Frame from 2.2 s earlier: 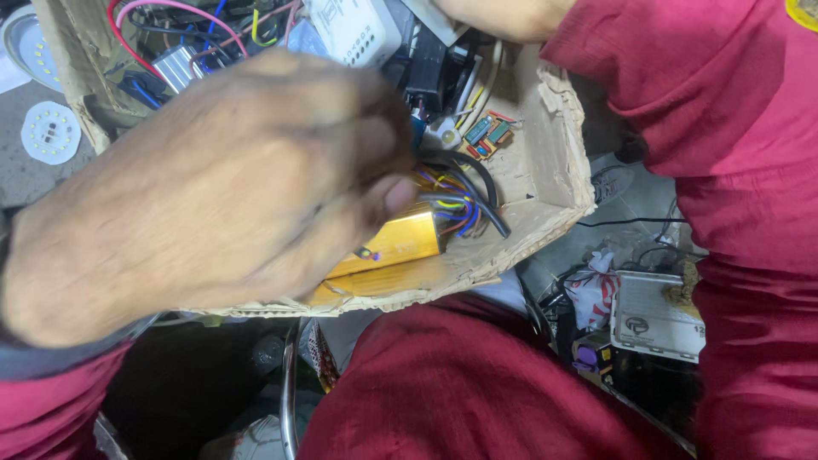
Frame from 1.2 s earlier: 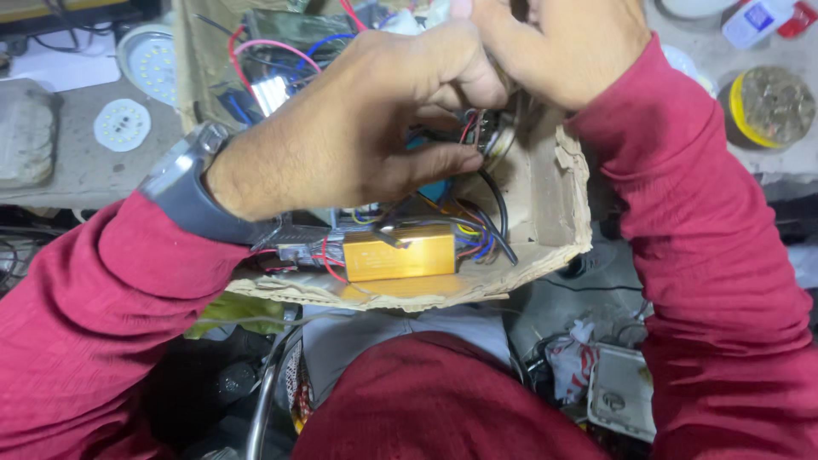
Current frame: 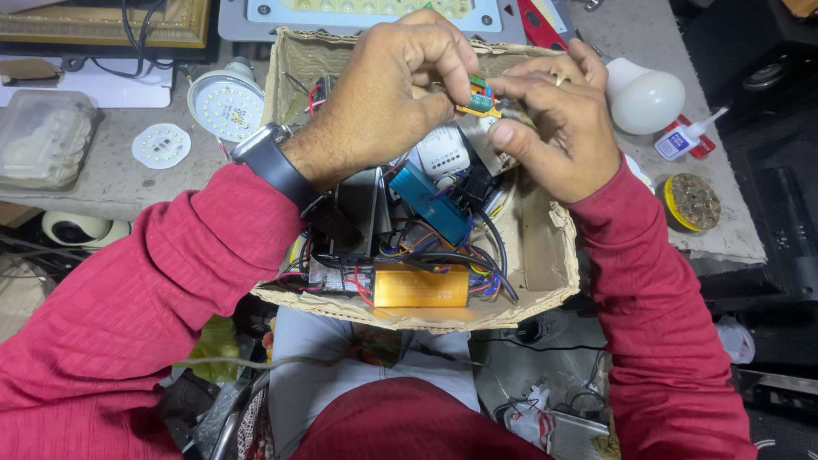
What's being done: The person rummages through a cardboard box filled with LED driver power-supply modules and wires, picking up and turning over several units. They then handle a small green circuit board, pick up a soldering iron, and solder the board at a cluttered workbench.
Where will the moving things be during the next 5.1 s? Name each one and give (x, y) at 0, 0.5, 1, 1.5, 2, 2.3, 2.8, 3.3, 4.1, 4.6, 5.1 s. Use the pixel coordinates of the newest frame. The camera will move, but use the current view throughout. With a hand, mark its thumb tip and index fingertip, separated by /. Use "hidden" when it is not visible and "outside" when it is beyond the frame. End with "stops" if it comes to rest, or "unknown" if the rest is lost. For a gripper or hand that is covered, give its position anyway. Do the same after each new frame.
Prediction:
small green driver circuit board: (479, 98) (489, 108) (492, 105) (497, 101) (505, 96) (506, 96) (506, 96) (498, 98) (513, 96) (529, 116) hidden
left hand: (460, 106)/(460, 97) (458, 107)/(460, 103) (458, 103)/(469, 74) (468, 90)/(461, 75) (457, 94)/(453, 79) (451, 85)/(454, 71) (469, 88)/(456, 83) (464, 95)/(456, 93) (470, 91)/(462, 79) (460, 111)/(471, 99) (193, 34)/(182, 48)
right hand: (492, 133)/(495, 94) (486, 137)/(495, 98) (493, 133)/(497, 96) (495, 129)/(504, 91) (505, 123)/(519, 84) (506, 121)/(523, 83) (504, 125)/(515, 87) (505, 128)/(517, 101) (579, 120)/(595, 105) (463, 326)/(509, 284) (437, 320)/(514, 295)

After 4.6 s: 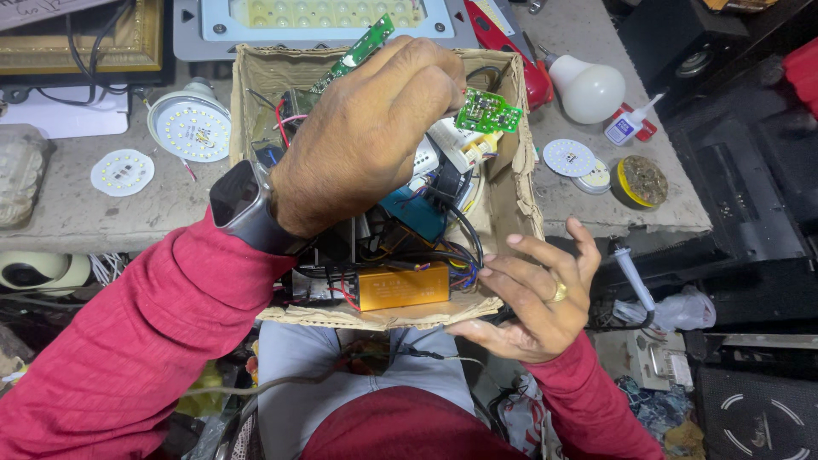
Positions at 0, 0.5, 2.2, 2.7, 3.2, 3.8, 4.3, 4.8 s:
small green driver circuit board: (488, 112) hidden hidden (397, 246) (468, 251) (427, 264) (310, 305) (285, 225)
round white LED plate: (569, 157) (569, 157) (569, 157) (569, 157) (569, 157) (569, 157) (576, 153) (366, 199)
left hand: (424, 113)/(434, 101) (153, 55)/(143, 69) unknown
right hand: (448, 320)/(488, 274) (423, 317)/(493, 284) unknown

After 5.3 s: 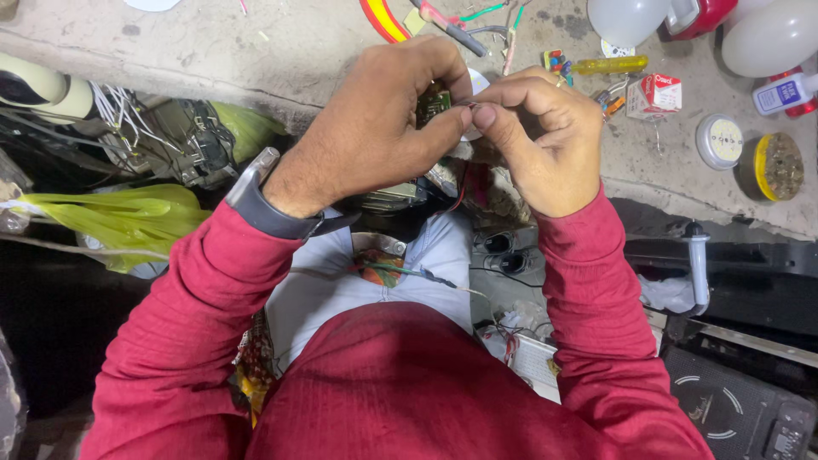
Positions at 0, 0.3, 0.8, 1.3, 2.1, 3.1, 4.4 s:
small green driver circuit board: (435, 102) (430, 100) (432, 91) (425, 72) hidden (444, 79) (450, 86)
grey-blue soldering iron: (698, 264) (698, 264) (698, 264) (698, 264) (698, 264) (781, 248) (662, 120)
left hand: (457, 119)/(450, 93) (462, 113)/(455, 84) (454, 104)/(443, 92) (447, 87)/(434, 75) (454, 84)/(444, 73) (452, 90)/(445, 74) (458, 100)/(451, 64)
right hand: (481, 108)/(483, 108) (477, 106)/(480, 104) (478, 114)/(476, 117) (557, 106)/(570, 97) (683, 271)/(640, 262) outside/(796, 258) (694, 93)/(671, 120)

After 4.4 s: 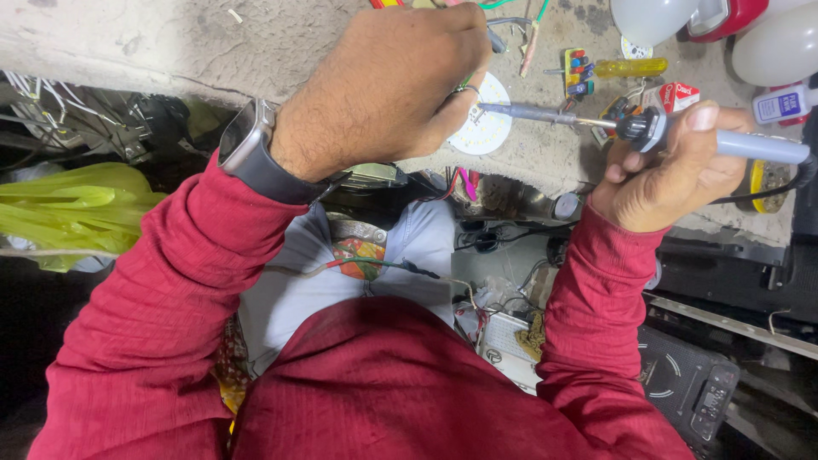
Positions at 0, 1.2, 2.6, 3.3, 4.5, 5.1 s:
grey-blue soldering iron: (671, 133) (710, 157) (581, 138) (705, 207) (643, 174) (659, 140)
left hand: (468, 103)/(463, 61) (464, 98)/(454, 62) (451, 96)/(459, 80) (451, 89)/(458, 71) (445, 94)/(449, 75) (443, 92)/(451, 75)
right hand: (716, 113)/(682, 135) (711, 183)/(740, 139) (467, 151)/(591, 126) (759, 243)/(712, 194) (696, 172)/(654, 174) (698, 128)/(691, 143)

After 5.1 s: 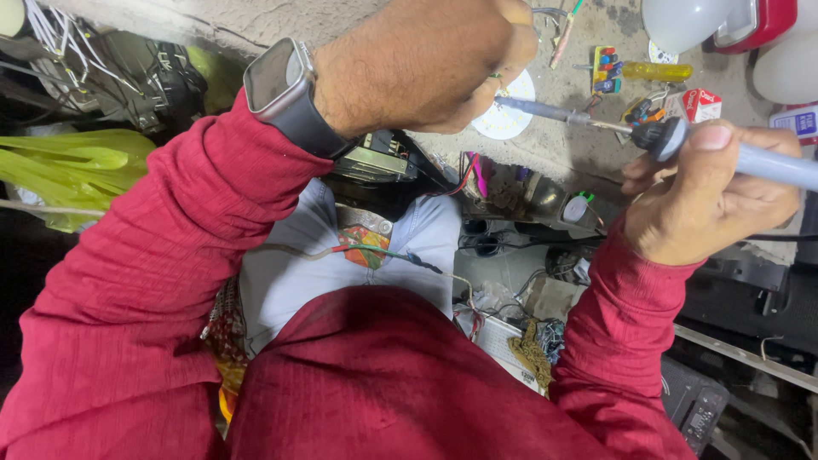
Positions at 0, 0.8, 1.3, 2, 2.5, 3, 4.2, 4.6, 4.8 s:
round white LED plate: (502, 105) (501, 103) (520, 68) stops
grey-blue soldering iron: (684, 143) (725, 307) (738, 358) (682, 277) stops
spliced power cable with test leads: (404, 257) (404, 257) (404, 257) (404, 257) (404, 257) (404, 260) (299, 216) (341, 237) (351, 244)
left hand: (476, 81)/(486, 64) (484, 83)/(482, 69) (510, 107)/(541, 79) (453, 121)/(478, 3) (410, 131)/(411, 72) (394, 259)/(385, 255) (319, 239)/(316, 248) (361, 271)/(352, 266) (367, 273)/(361, 261)
right hand: (723, 133)/(712, 151) outside/(802, 358) (768, 368)/(736, 360) (637, 262)/(617, 265) (557, 219)/(581, 217) (429, 250)/(403, 286) (297, 280)/(280, 273) (355, 203)/(334, 199) (348, 209)/(337, 210)

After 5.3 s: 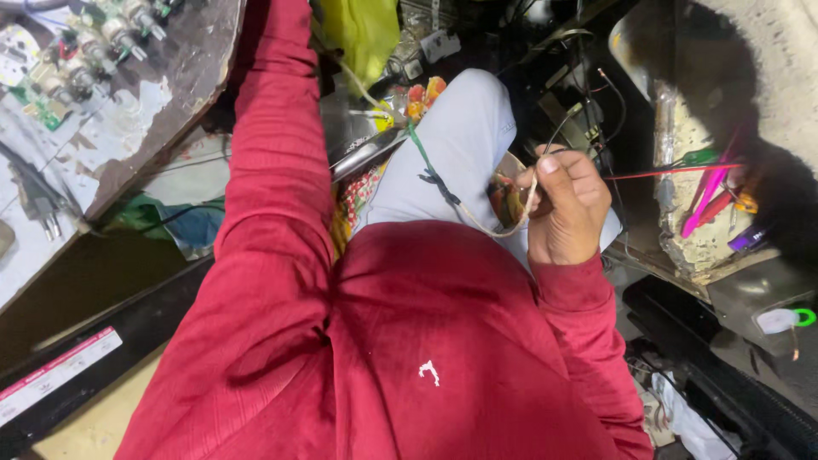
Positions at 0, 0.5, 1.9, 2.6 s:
spliced power cable with test leads: (511, 227) (515, 220) (811, 126) (780, 115)
right hand: (551, 161)/(547, 154) (559, 174)/(555, 167) (817, 169)/outside (810, 161)/outside

